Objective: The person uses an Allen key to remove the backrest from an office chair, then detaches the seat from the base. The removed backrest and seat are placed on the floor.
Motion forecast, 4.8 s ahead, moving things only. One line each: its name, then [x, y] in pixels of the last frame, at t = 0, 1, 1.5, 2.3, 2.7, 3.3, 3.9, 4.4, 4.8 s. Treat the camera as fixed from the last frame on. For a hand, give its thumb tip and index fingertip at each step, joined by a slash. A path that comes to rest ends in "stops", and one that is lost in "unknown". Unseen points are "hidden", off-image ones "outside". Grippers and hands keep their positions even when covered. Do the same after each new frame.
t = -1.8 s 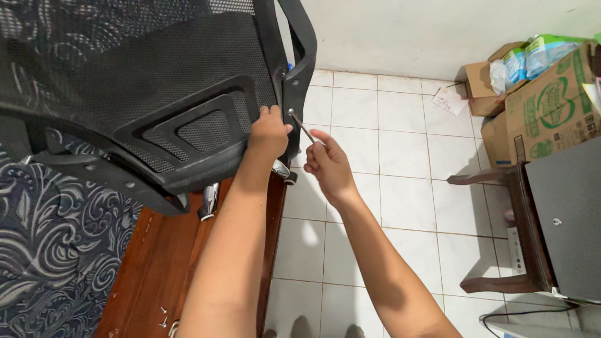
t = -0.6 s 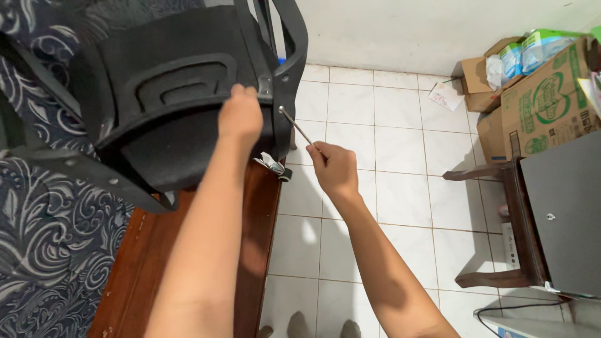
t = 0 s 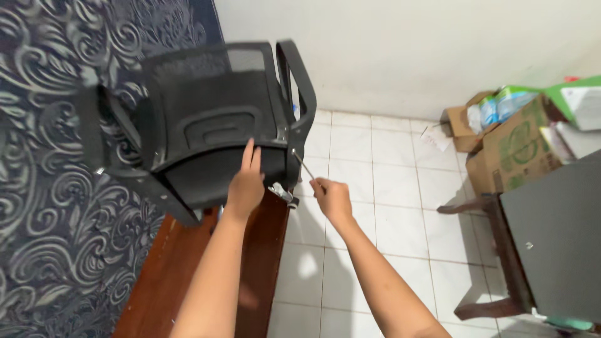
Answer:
long silver Allen key: [305, 168] [268, 172] [280, 209] [249, 313] [239, 337] [254, 302] [302, 277] [428, 222] [459, 145]
small silver screw: [293, 151] [239, 164] [187, 252] outside outside [187, 335] stops
left hand: [262, 177]/[258, 150] [231, 158]/[237, 155] [176, 255]/[181, 249] outside outside [182, 337]/[180, 333] outside outside [153, 300]/[142, 284]
right hand: [311, 181]/[313, 183] [301, 178]/[302, 192] [312, 209]/[314, 220] [266, 319]/[272, 330] outside [266, 314]/[264, 323] [316, 297]/[312, 308] [438, 243]/[433, 254] [462, 168]/[459, 181]

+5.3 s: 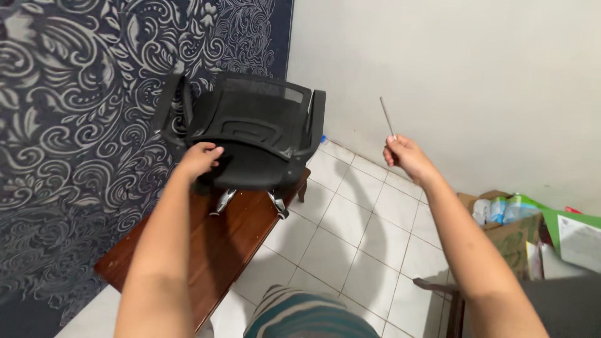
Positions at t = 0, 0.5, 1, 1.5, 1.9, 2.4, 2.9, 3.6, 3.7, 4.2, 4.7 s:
long silver Allen key: [388, 118] [369, 39] [299, 29] [275, 49] [270, 38] [259, 10] [268, 27] outside [280, 26] [281, 50] [286, 64]
black mesh chair backrest: [255, 115] [268, 108] [265, 104] [267, 116] [255, 100] [253, 77] [273, 74] [287, 62] [287, 63] [288, 61] [291, 66]
left hand: [221, 151]/[214, 148] [246, 130]/[240, 131] [260, 136]/[227, 144] [255, 133]/[243, 139] [257, 128]/[244, 127] [279, 130]/[263, 125] [279, 92]/[262, 95] [266, 85]/[245, 86] [268, 85]/[246, 85] [274, 84]/[252, 85] [273, 90]/[250, 94]
right hand: [389, 136]/[390, 149] [376, 56]/[377, 67] [309, 36]/[311, 46] [277, 69]/[282, 64] [273, 62]/[274, 53] [272, 48]/[270, 32] [277, 56]/[275, 40] outside/[302, 1] [294, 15]/[297, 22] [294, 44]/[295, 46] [298, 65]/[301, 68]

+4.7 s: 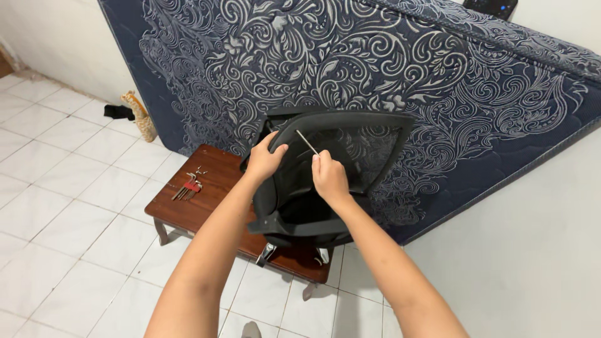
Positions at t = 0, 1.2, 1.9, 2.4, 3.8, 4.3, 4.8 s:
black mesh chair backrest: [333, 161] [327, 156] [332, 150] [328, 155] [331, 151] [331, 148] [330, 146]
right hand: [315, 155]/[320, 163] [310, 153]/[308, 166] [318, 150]/[319, 163] [306, 150]/[312, 159] [308, 148]/[310, 158] [307, 143]/[310, 154] [312, 140]/[309, 152]

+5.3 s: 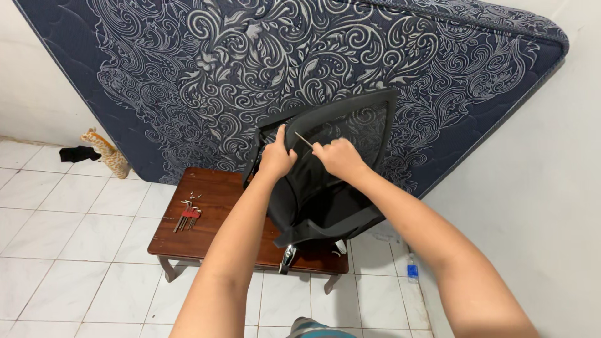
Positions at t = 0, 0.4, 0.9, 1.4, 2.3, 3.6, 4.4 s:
long silver Allen key: [305, 141] [304, 137] [303, 142] [306, 141] [376, 86] [380, 89] [367, 77]
black mesh chair backrest: [335, 148] [332, 146] [335, 144] [337, 143] [338, 151] [338, 119] [341, 143]
left hand: [291, 153]/[280, 124] [290, 152]/[280, 123] [290, 152]/[281, 125] [290, 151]/[281, 126] [293, 153]/[283, 128] [307, 133]/[298, 127] [327, 123]/[327, 121]
right hand: [314, 154]/[322, 153] [314, 143]/[313, 152] [310, 152]/[315, 154] [315, 149]/[312, 158] [381, 103]/[383, 95] [385, 101]/[381, 104] [379, 93]/[369, 80]

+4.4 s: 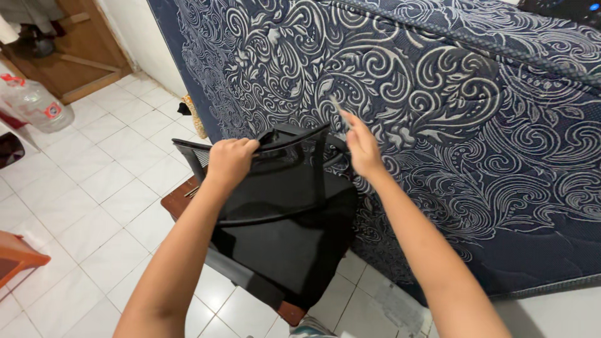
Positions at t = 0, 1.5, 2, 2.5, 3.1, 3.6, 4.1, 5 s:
long silver Allen key: [340, 112] [346, 142] [328, 139] stops
black mesh chair backrest: [265, 177] [262, 170] [263, 169] [260, 170] [254, 177] stops
left hand: [252, 151]/[253, 150] [296, 134]/[281, 133] [296, 134]/[282, 132] [297, 133]/[282, 132] stops
right hand: [350, 133]/[346, 116] [357, 154]/[351, 162] [338, 150]/[332, 159] [338, 146]/[333, 154] [335, 145]/[329, 150] [332, 148]/[331, 156] [336, 148]/[333, 155] [339, 148]/[333, 154]

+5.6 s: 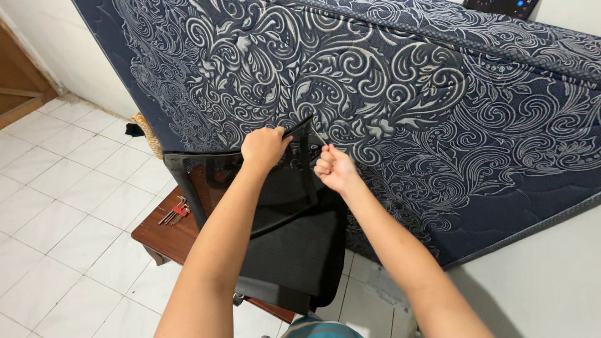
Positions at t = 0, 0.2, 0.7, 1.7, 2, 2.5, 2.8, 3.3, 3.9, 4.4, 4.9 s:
long silver Allen key: [319, 138] [320, 136] [320, 137] [320, 141] [319, 142] [297, 99] [298, 112] [318, 126] [356, 128] [326, 168] [309, 141]
black mesh chair backrest: [252, 186] [252, 186] [252, 185] [252, 184] [252, 183] [253, 185] [262, 180] [260, 187] [231, 153] [210, 175] [216, 173]
left hand: [292, 138]/[278, 139] [292, 138]/[278, 138] [291, 138]/[278, 139] [292, 138]/[278, 138] [291, 138]/[276, 138] [293, 142]/[279, 140] [260, 163]/[241, 137] [214, 200]/[192, 184] [198, 141]/[176, 128] [215, 156]/[200, 140] [227, 142]/[203, 136]
right hand: [326, 146]/[322, 155] [325, 145]/[324, 152] [327, 144]/[322, 152] [323, 153]/[330, 154] [324, 149]/[324, 157] [309, 116]/[307, 112] [309, 123]/[311, 124] [323, 135]/[321, 138] [354, 146]/[347, 151] [334, 178]/[329, 186] [323, 153]/[319, 160]

